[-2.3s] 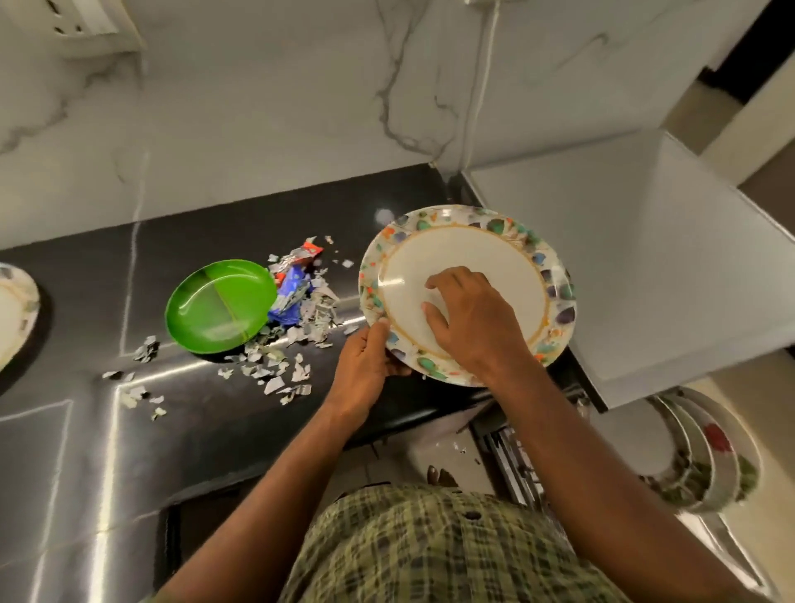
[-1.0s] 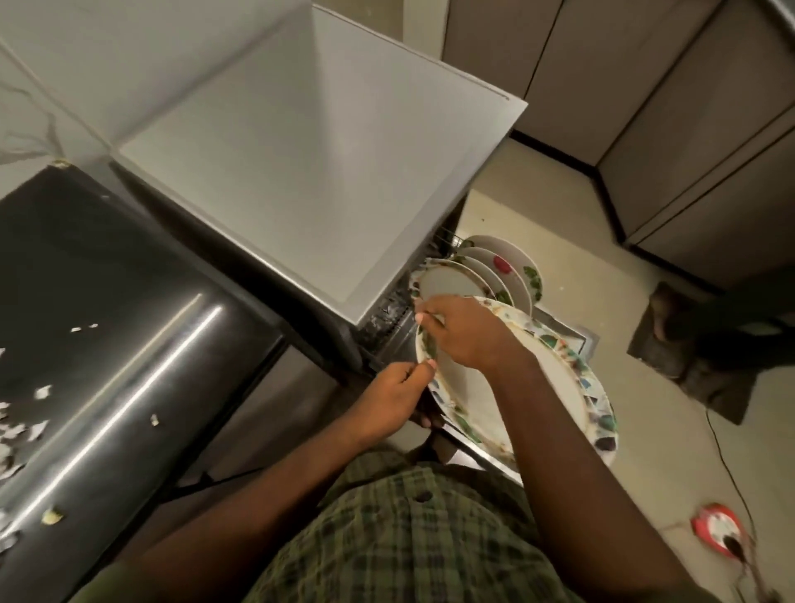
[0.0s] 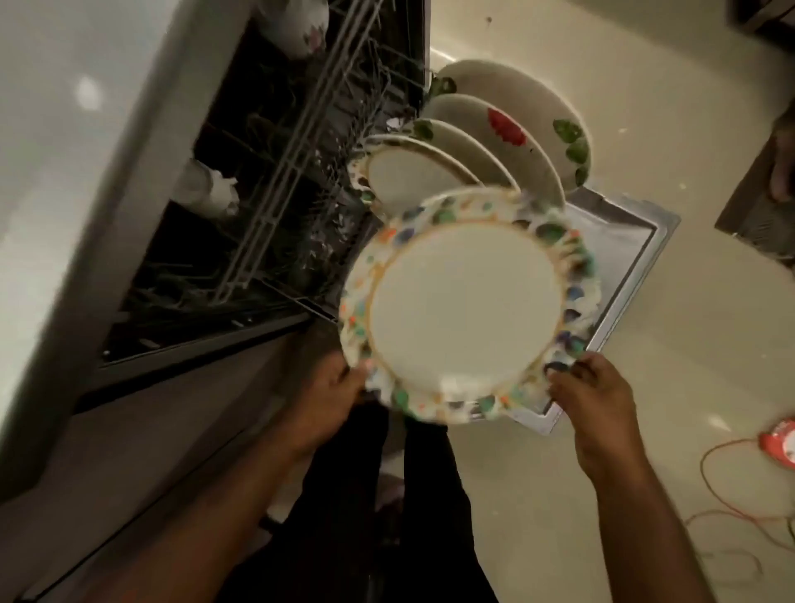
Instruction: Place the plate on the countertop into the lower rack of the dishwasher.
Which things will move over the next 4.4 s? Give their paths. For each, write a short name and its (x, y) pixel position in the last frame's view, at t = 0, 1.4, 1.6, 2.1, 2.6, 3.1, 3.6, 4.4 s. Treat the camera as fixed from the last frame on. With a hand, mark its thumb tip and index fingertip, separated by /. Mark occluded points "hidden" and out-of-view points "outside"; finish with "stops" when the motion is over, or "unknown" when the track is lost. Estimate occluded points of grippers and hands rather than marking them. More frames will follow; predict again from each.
white plate with multicolored rim: (468, 305) (433, 243) (435, 236) (423, 236) (423, 236) (423, 236) (423, 236) hidden
left hand: (366, 365)/(375, 361) (383, 213)/(398, 177) (379, 221)/(382, 174) (368, 417)/(402, 362) (354, 519)/(375, 396) (185, 543)/(112, 402) outside outside
right hand: (551, 379)/(558, 364) (498, 269)/(491, 246) (498, 271)/(495, 248) (447, 392)/(461, 336) (399, 430)/(383, 328) (185, 489)/(74, 345) outside outside

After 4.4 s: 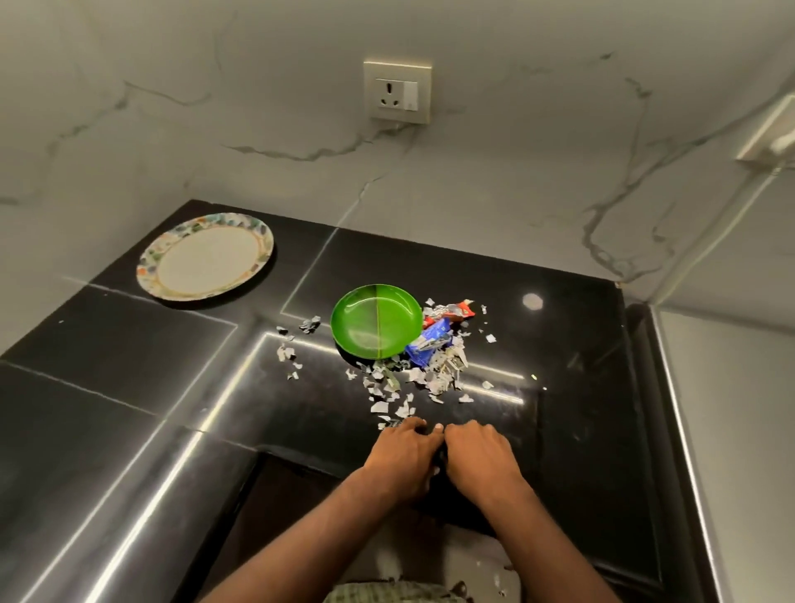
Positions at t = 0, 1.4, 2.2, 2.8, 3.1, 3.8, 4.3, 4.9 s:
white plate with multicolored rim: (205, 256) (205, 256) (205, 256) (205, 256) (205, 256) (196, 254) (230, 277) (384, 326)
left hand: (434, 464)/(440, 424) (424, 438)/(417, 425) (349, 422)/(351, 368) (311, 412)/(323, 380) (268, 360)/(270, 354) (211, 284)/(215, 292) (216, 320)/(214, 306) (332, 377)/(341, 359)
right hand: (452, 452)/(451, 438) (442, 422)/(440, 418) (424, 435)/(437, 416) (318, 394)/(318, 373) (317, 377)/(313, 369) (322, 404)/(321, 375) (320, 396)/(333, 366) (498, 317)/(465, 332)

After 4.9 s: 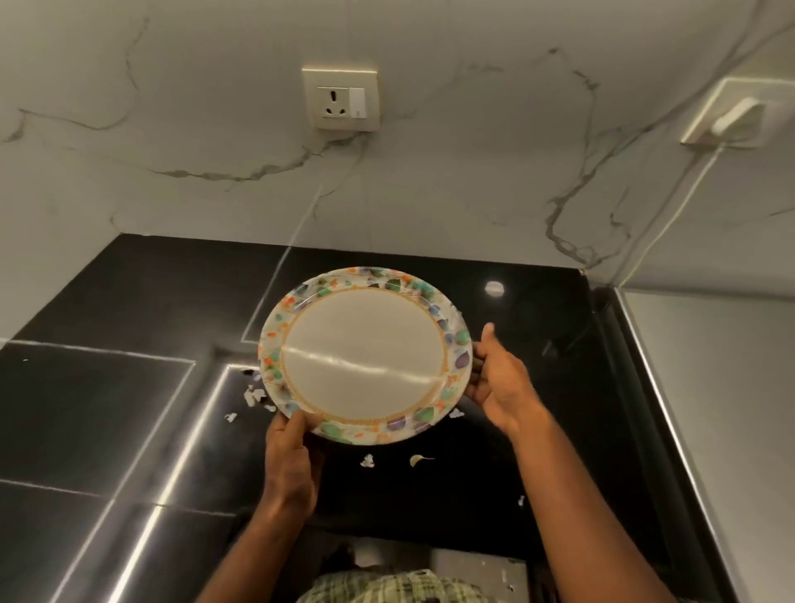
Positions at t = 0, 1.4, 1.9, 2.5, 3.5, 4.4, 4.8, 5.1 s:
white plate with multicolored rim: (365, 356) (693, 602) outside outside outside outside outside outside
left hand: (316, 421)/(323, 398) (591, 540)/(601, 527) outside outside outside outside outside outside
right hand: (484, 329)/(451, 348) outside outside outside outside outside outside outside

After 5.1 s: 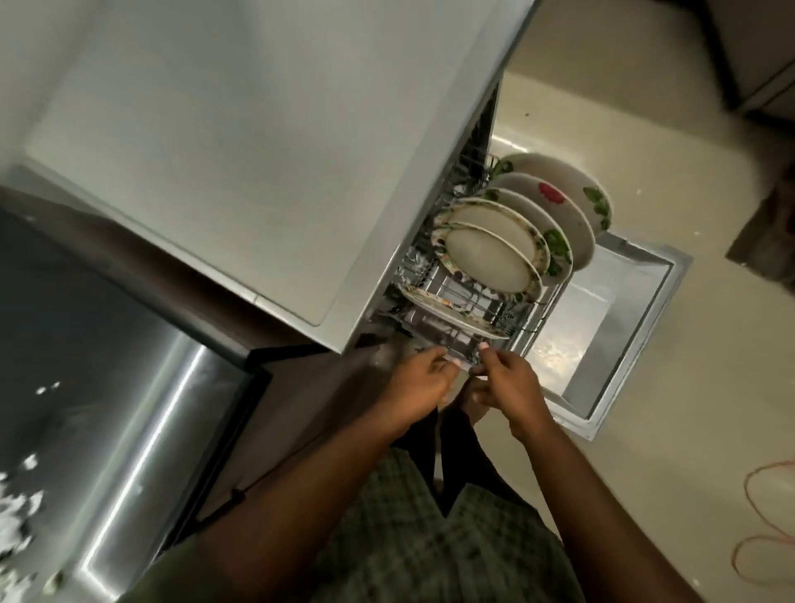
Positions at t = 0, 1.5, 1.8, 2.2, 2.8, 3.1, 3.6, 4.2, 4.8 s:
small green plate: outside outside outside outside outside outside (75, 451) (373, 331) (531, 331)
left hand: (457, 362)/(453, 355) outside outside outside outside outside outside (291, 407)/(298, 388) (476, 339)/(476, 323)
right hand: (483, 344)/(476, 356) outside outside outside outside outside (104, 453)/(96, 469) (420, 301)/(402, 310) (597, 332)/(585, 342)

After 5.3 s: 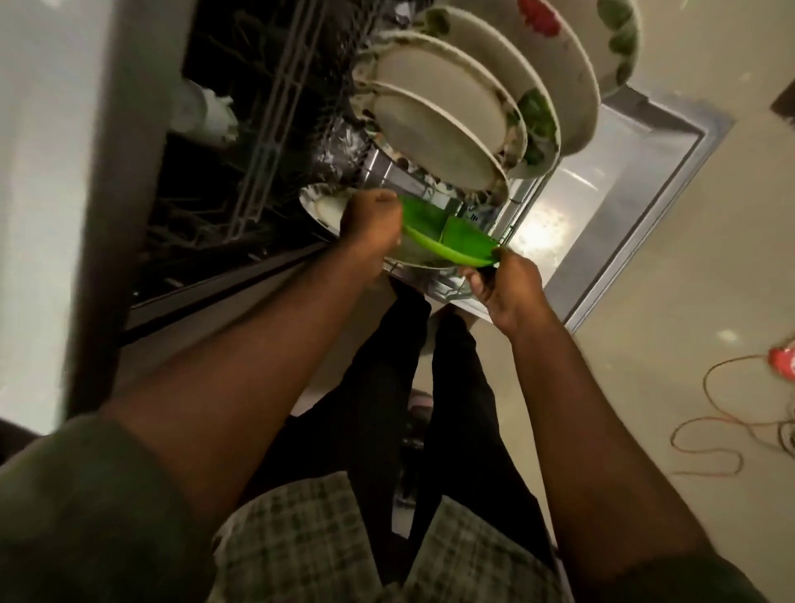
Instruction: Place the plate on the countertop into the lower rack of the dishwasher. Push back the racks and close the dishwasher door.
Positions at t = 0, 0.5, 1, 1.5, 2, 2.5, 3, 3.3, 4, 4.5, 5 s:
small green plate: (445, 233) (440, 225) (432, 187) (404, 186) stops
left hand: (390, 204)/(403, 200) (401, 203)/(405, 197) (425, 203)/(417, 201) (432, 308)/(432, 246) (379, 458)/(354, 347) outside outside outside unknown
right hand: (497, 258)/(477, 257) (477, 238)/(462, 236) (472, 225)/(462, 231) (453, 278)/(439, 316) (379, 426)/(375, 450) outside outside outside unknown

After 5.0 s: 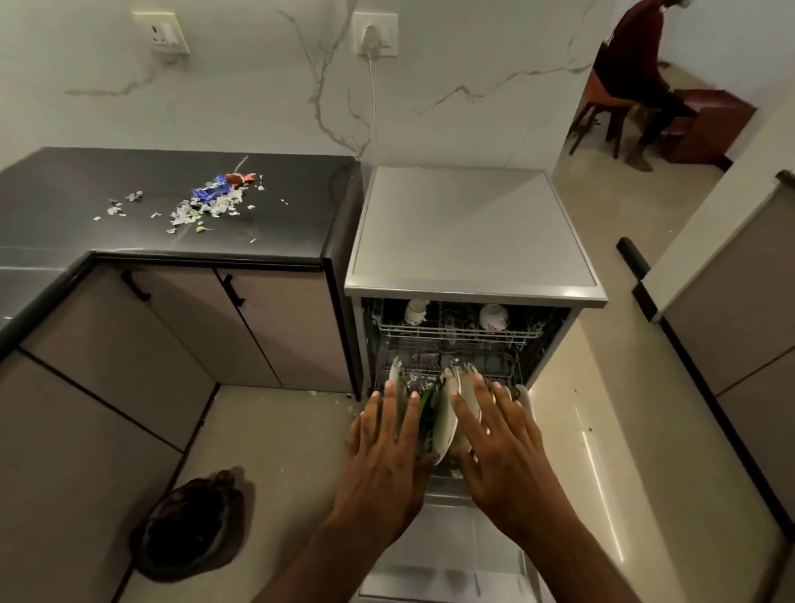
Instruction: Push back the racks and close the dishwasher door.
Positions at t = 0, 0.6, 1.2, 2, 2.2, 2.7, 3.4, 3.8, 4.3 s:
white plate with multicolored rim: (446, 416) (446, 416) (446, 416) (446, 416) (448, 394) (450, 363) (441, 352) (441, 352) hidden
white plate with multicolored rim: (397, 383) (397, 383) (397, 383) (397, 383) (400, 385) (411, 362) (416, 352) (416, 352) hidden
small green plate: (427, 405) (427, 405) (427, 405) (427, 405) (426, 398) (425, 366) (425, 350) (425, 350) hidden
wire dishwasher plate rack: (450, 423) (450, 423) (450, 423) (452, 414) (451, 402) (446, 376) (448, 360) stops
left hand: (434, 448)/(413, 388) (446, 430)/(424, 383) (443, 457)/(435, 465) (440, 494)/(440, 484) (441, 481)/(441, 470) (444, 430)/(445, 421) (438, 385)/(441, 374) (441, 398)/(443, 384) (430, 503)/(434, 493)
right hand: (458, 451)/(460, 391) (480, 417)/(478, 370) (493, 451)/(493, 448) (480, 492)/(482, 482) (480, 480)/(481, 471) (473, 433)/(473, 423) (469, 387)/(468, 376) (467, 398)/(470, 388) (471, 481)/(465, 474)

